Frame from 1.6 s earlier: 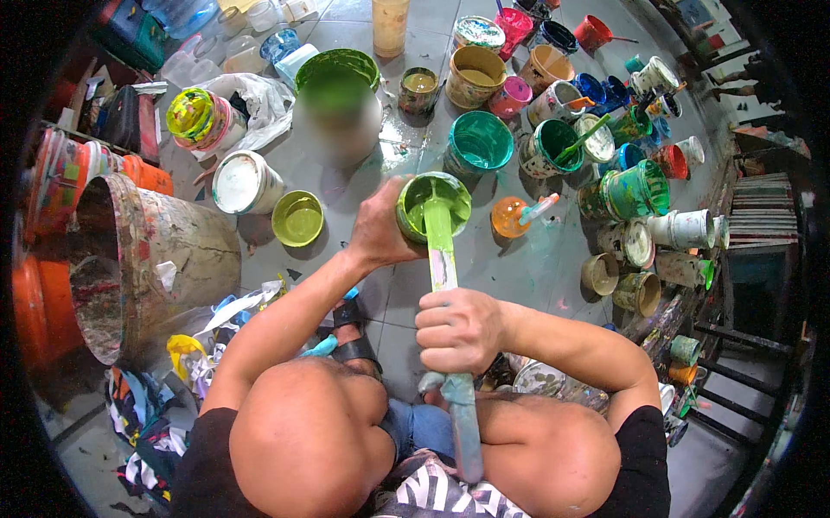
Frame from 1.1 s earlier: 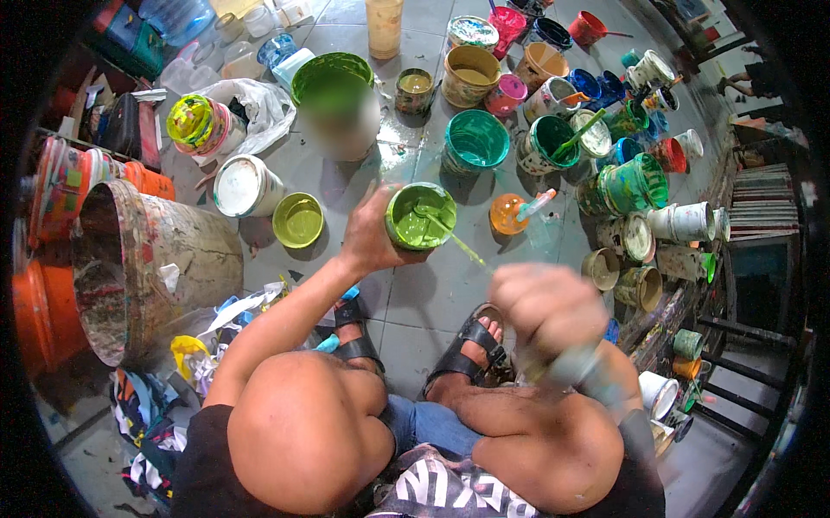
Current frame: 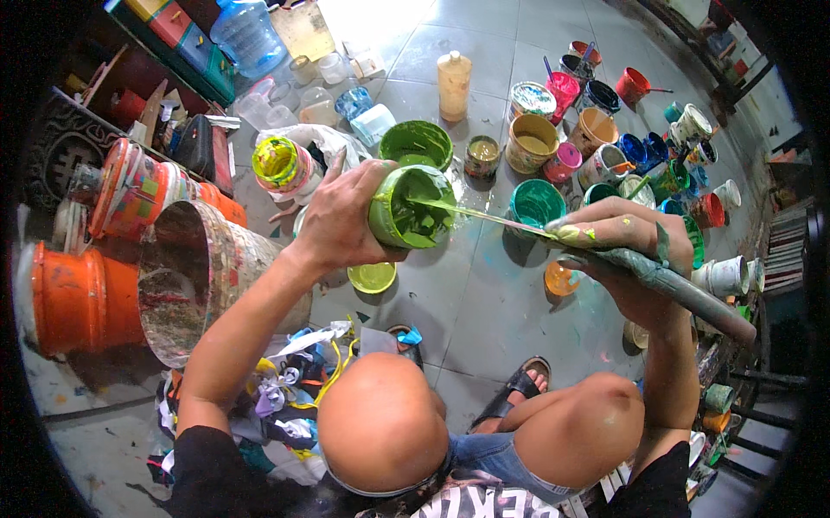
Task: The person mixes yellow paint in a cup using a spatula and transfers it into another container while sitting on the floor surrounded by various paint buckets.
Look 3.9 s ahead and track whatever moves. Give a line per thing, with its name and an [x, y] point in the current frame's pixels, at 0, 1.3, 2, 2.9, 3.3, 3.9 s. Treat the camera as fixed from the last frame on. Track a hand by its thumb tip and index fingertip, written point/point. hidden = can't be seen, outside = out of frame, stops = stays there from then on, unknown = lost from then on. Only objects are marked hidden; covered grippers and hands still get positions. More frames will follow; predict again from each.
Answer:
small green paint cup: [411, 207] [395, 112] [390, 121] stops
long paint spatula: [584, 246] [499, 112] [489, 172] [498, 190] [494, 182] [484, 198]
left hand: [403, 246]/[398, 167] [373, 126]/[406, 78] [364, 129]/[403, 90] stops
right hand: [565, 267]/[568, 236] [481, 107]/[477, 114] [479, 173]/[467, 152] [492, 192]/[479, 177] [486, 180]/[475, 162] [485, 196]/[472, 183]

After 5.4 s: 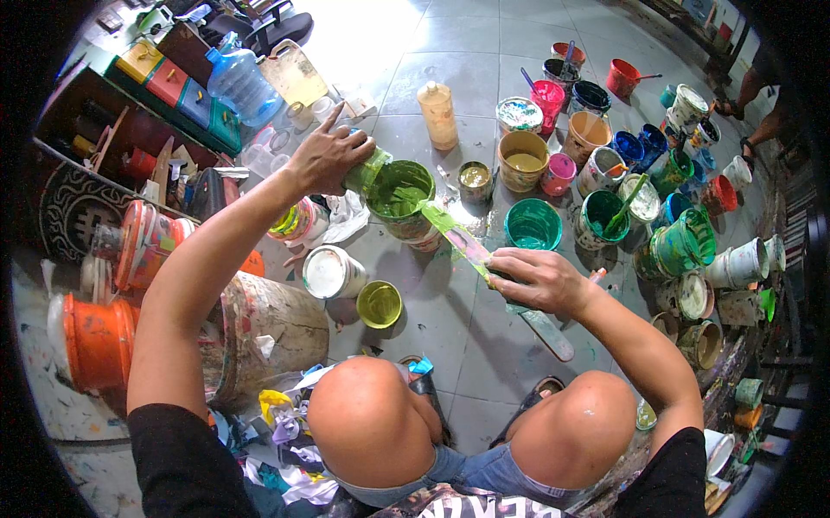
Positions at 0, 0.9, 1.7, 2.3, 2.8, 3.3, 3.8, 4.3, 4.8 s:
small green paint cup: [366, 170] [374, 159] [363, 156] [369, 169] [366, 169] [356, 155] [349, 155] [352, 164] [355, 179]
long paint spatula: [495, 272] [473, 192] [464, 208] [447, 261] [487, 277] [488, 241] [474, 210] [473, 185] [521, 119]
left hand: [338, 182]/[368, 143] [356, 172]/[372, 124] [348, 167]/[364, 125] [348, 174]/[372, 140] [345, 178]/[365, 140] [343, 187]/[343, 135] [345, 183]/[334, 156] [351, 184]/[341, 167] [359, 207]/[364, 165]
right hand: [507, 293]/[493, 280] [466, 189]/[472, 185] [474, 200]/[460, 199] [454, 261]/[441, 250] [500, 294]/[484, 283] [478, 245]/[481, 235] [453, 207]/[458, 201] [450, 186]/[455, 178] [496, 101]/[495, 109]

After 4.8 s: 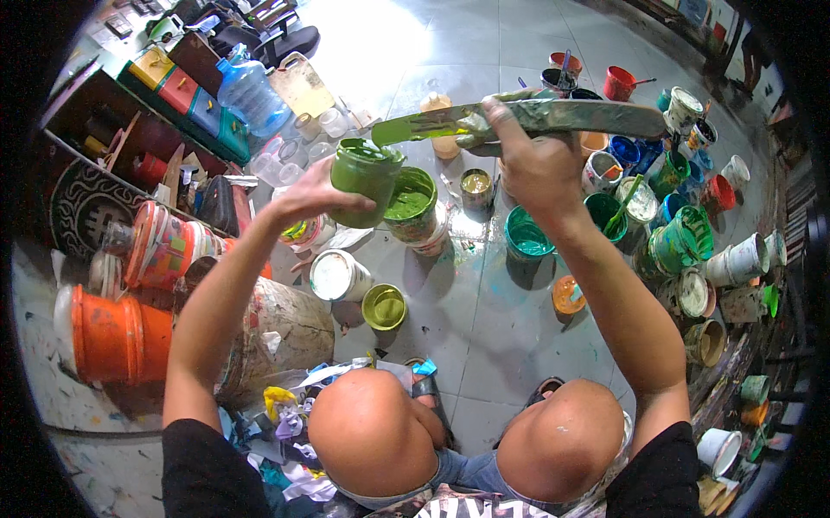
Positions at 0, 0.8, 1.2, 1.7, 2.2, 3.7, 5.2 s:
small green paint cup: [363, 181] [459, 291] [474, 310] [481, 302] [488, 312] [493, 331] hidden
long paint spatula: [512, 120] [576, 248] [528, 300] [547, 320] [526, 318] [510, 316] hidden
left hand: [366, 206]/[372, 169] [482, 305]/[437, 261] [486, 328]/[454, 284] [486, 315]/[460, 279] [504, 328]/[468, 295] [505, 346]/[480, 311] [398, 303]/[394, 273]
right hand: [489, 104]/[489, 112] [564, 243]/[573, 231] [520, 304]/[507, 292] [543, 311]/[550, 312] [518, 316]/[526, 315] [502, 329]/[507, 321] [558, 288]/[594, 247]

